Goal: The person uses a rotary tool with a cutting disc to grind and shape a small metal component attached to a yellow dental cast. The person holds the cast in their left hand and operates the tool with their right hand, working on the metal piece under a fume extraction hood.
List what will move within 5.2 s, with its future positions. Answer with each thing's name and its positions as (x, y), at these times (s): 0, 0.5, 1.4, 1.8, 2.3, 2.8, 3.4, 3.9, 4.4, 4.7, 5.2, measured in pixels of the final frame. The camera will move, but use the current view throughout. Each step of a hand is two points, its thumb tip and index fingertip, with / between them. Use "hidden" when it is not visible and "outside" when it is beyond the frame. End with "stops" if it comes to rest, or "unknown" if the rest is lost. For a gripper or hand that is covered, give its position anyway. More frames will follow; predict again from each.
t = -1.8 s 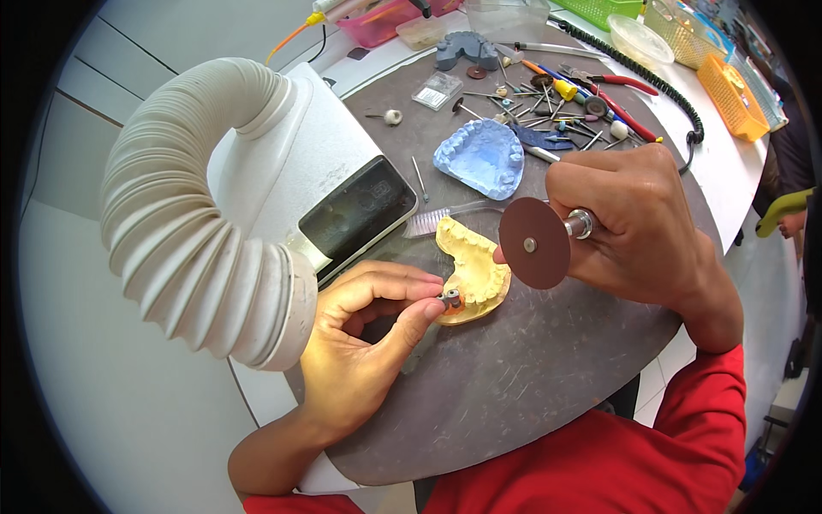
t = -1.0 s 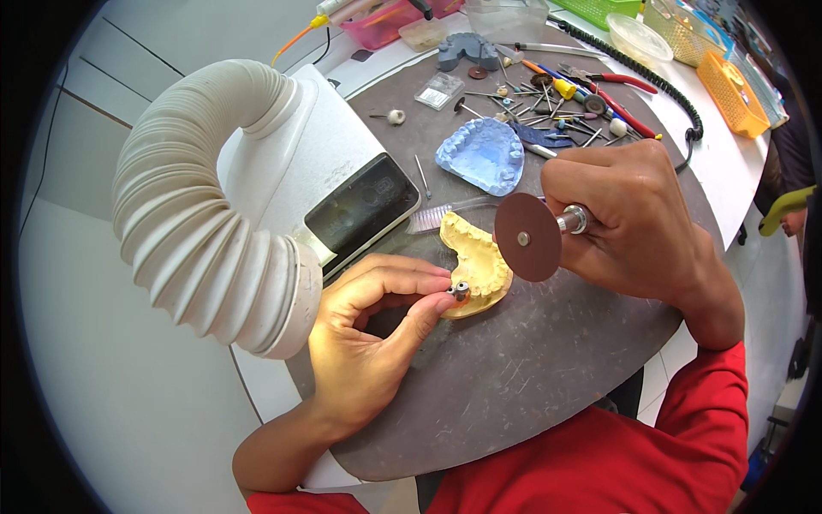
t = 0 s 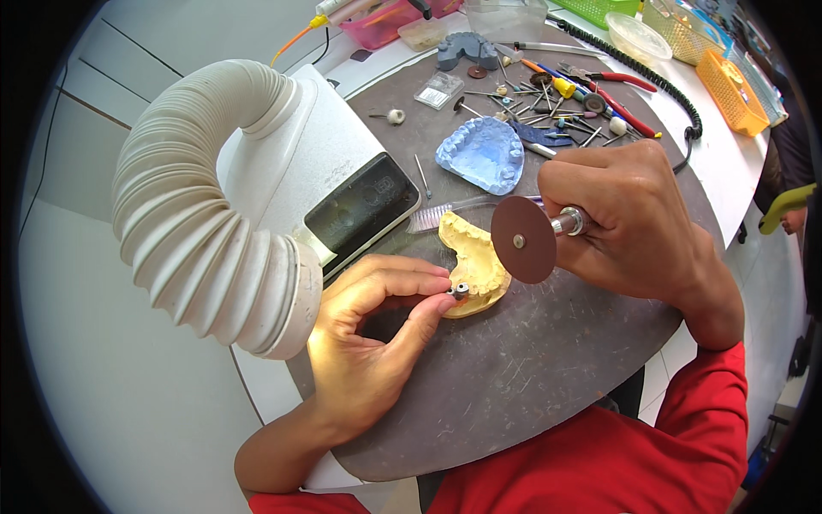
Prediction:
rotary handpiece with brown cutting disc: (573, 221) (568, 224) (566, 224) (568, 225) (560, 236) (552, 256) (542, 270) (534, 269) (541, 280) (543, 282) (528, 272)
yellow dental cast: (479, 265) (479, 265) (479, 265) (479, 265) (473, 267) (470, 278) (465, 282) (457, 283) (463, 280) (462, 284) (461, 265)
small metal dental crown piece: (457, 290) (456, 293) (458, 291) (456, 296) (453, 299) (458, 319) (455, 326) (457, 331) (443, 314) (448, 317) (454, 319)
left hand: (445, 303)/(443, 286) (438, 303)/(440, 286) (442, 298)/(443, 285) (441, 302)/(438, 276) (458, 323)/(450, 281) (456, 333)/(461, 294) (461, 344)/(462, 303) (451, 351)/(452, 311) (444, 353)/(440, 303) (450, 358)/(446, 306) (447, 340)/(444, 314)
right hand: (546, 228)/(578, 213) (560, 228)/(581, 214) (554, 230)/(578, 214) (553, 232)/(580, 215) (549, 251)/(519, 206) (551, 264)/(471, 210) (545, 278)/(467, 227) (540, 280)/(458, 227) (524, 322)/(467, 239) (521, 328)/(467, 246) (512, 311)/(476, 245)

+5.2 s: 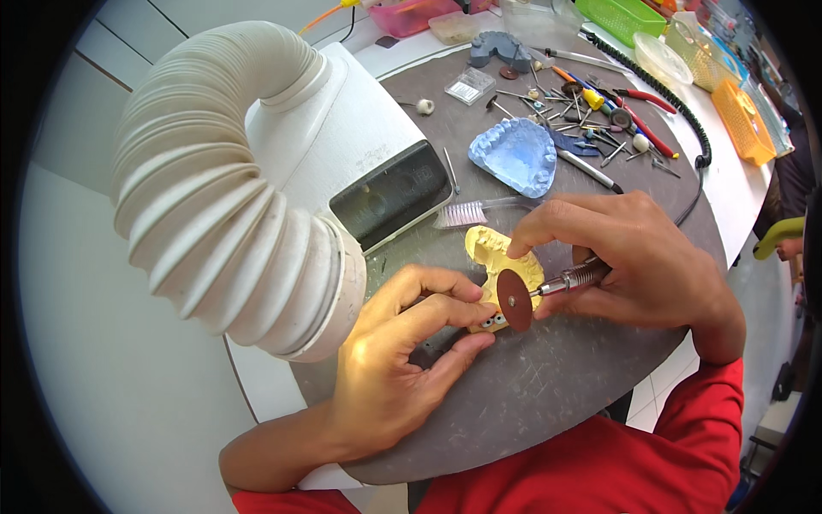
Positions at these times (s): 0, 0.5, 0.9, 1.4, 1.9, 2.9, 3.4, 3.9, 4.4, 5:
rotary handpiece with brown cutting disc: (569, 279) (562, 289) (563, 292) (579, 274) (533, 251) (530, 271) stops
yellow dental cast: (503, 267) (508, 274) (506, 273) (486, 260) stops
small metal dental crown piece: (492, 321) (488, 329) (488, 329) (498, 316) (452, 303) (455, 320) stops
left hand: (482, 341)/(484, 316) (479, 346)/(477, 321) (471, 342)/(467, 321) (473, 323)/(478, 303) (434, 320)/(450, 286) (432, 328)/(457, 323) stops
right hand: (548, 315)/(523, 248) (540, 318)/(494, 222) (543, 329)/(501, 230) (531, 326)/(582, 262) (487, 304)/(534, 245) (482, 326)/(538, 258) (485, 331)/(539, 257) (485, 336)/(546, 260) stops

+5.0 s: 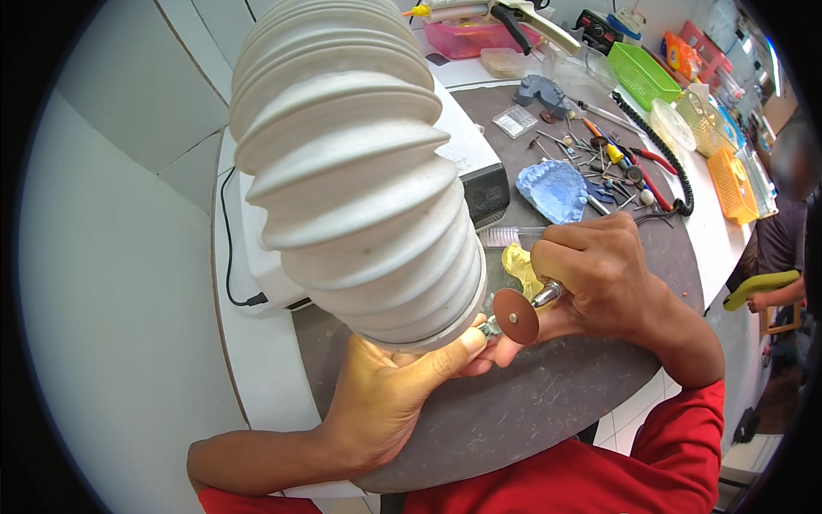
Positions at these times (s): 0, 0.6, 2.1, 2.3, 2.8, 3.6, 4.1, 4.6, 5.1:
rotary handpiece with brown cutting disc: (552, 290) (560, 287) (552, 290) (553, 287) (548, 290) (579, 270) (562, 285) (560, 289) (558, 292)
left hand: (471, 331)/(485, 324) (470, 330)/(481, 321) (469, 334)/(476, 322) (469, 332)/(476, 320) (467, 332)/(478, 320) (476, 333)/(466, 301) (469, 324)/(469, 305) (472, 326)/(480, 320) (474, 330)/(482, 321)
right hand: (504, 342)/(567, 280) (504, 336)/(566, 276) (502, 344)/(563, 277) (504, 345)/(564, 278) (503, 346)/(566, 278) (516, 325)/(580, 263) (509, 332)/(568, 272) (503, 337)/(567, 277) (502, 339)/(567, 278)

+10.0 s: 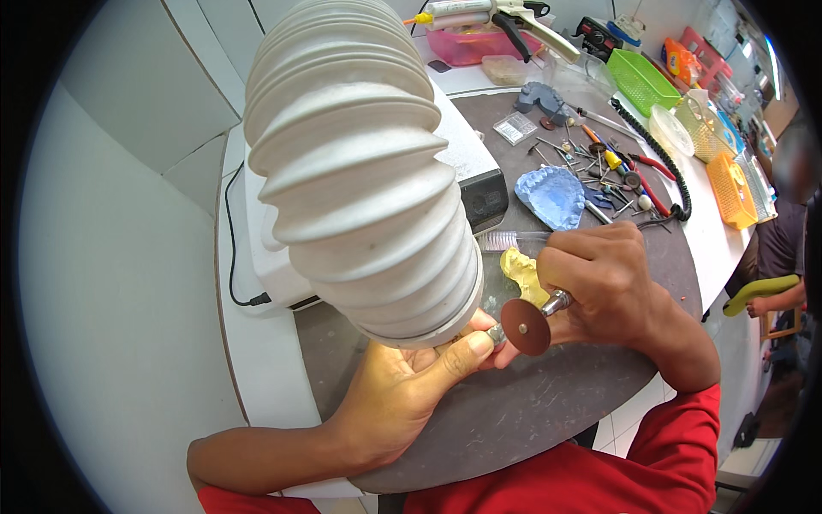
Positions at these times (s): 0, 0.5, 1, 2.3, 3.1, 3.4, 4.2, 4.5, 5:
rotary handpiece with brown cutting disc: (560, 301) (557, 303) (557, 304) (560, 299) (613, 240) (605, 227) (599, 226) stops
yellow dental cast: (525, 279) (525, 279) (525, 279) (525, 279) (552, 297) (554, 293) (560, 291) (563, 290) (568, 286)
small metal dental crown piece: (496, 334) (495, 336) (495, 338) (498, 336) (508, 313) (517, 315) (518, 312) (510, 309) (510, 312)
left hand: (484, 341)/(485, 323) (485, 342)/(485, 322) (489, 343)/(491, 328) (486, 343)/(489, 326) (497, 328)/(493, 307) (505, 326)/(501, 310) (505, 323)/(503, 307) (497, 320)/(496, 307) (493, 312)/(492, 293)
right hand: (506, 342)/(565, 282) (507, 342)/(564, 284) (506, 348)/(565, 286) (505, 342)/(569, 282) (549, 277)/(619, 242) (553, 259)/(619, 231) (557, 248)/(616, 228) (559, 251)/(614, 226) (561, 246)/(621, 230)

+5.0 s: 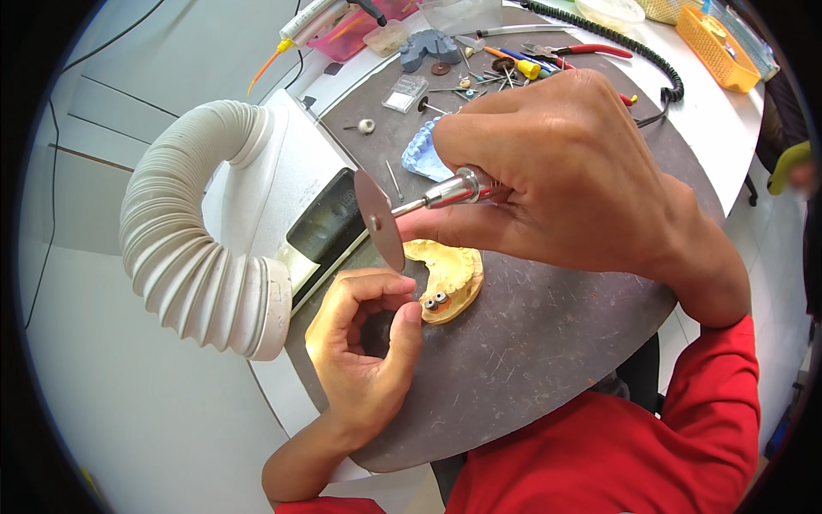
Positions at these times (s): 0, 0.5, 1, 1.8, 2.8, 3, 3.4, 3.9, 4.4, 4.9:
rotary handpiece with brown cutting disc: (467, 186) (466, 186) (478, 210) (492, 248) (508, 210) (512, 215) (513, 217) (494, 229) (496, 214) (483, 269)
yellow dental cast: (453, 272) (453, 268) (461, 270) (436, 301) (470, 296) (470, 301) (472, 304) (477, 301) (463, 283) (463, 283)
small metal dental crown piece: (435, 301) (438, 297) (448, 301) (410, 306) (448, 335) (448, 338) (448, 342) (458, 336) (411, 310) (415, 325)
left hand: (416, 305)/(405, 289) (423, 308)/(415, 294) (453, 325)/(437, 293) (424, 339)/(397, 293) (437, 345)/(422, 331) (437, 346)/(422, 333) (439, 351)/(423, 339) (448, 348)/(436, 334) (402, 326)/(396, 302) (396, 340)/(404, 307)
right hand: (433, 228)/(509, 175) (440, 217)/(510, 177) (466, 243)/(444, 196) (474, 315)/(459, 256) (480, 260)/(473, 233) (475, 265)/(476, 237) (477, 265)/(475, 239) (481, 259)/(480, 239) (457, 289)/(505, 218) (448, 317)/(484, 259)

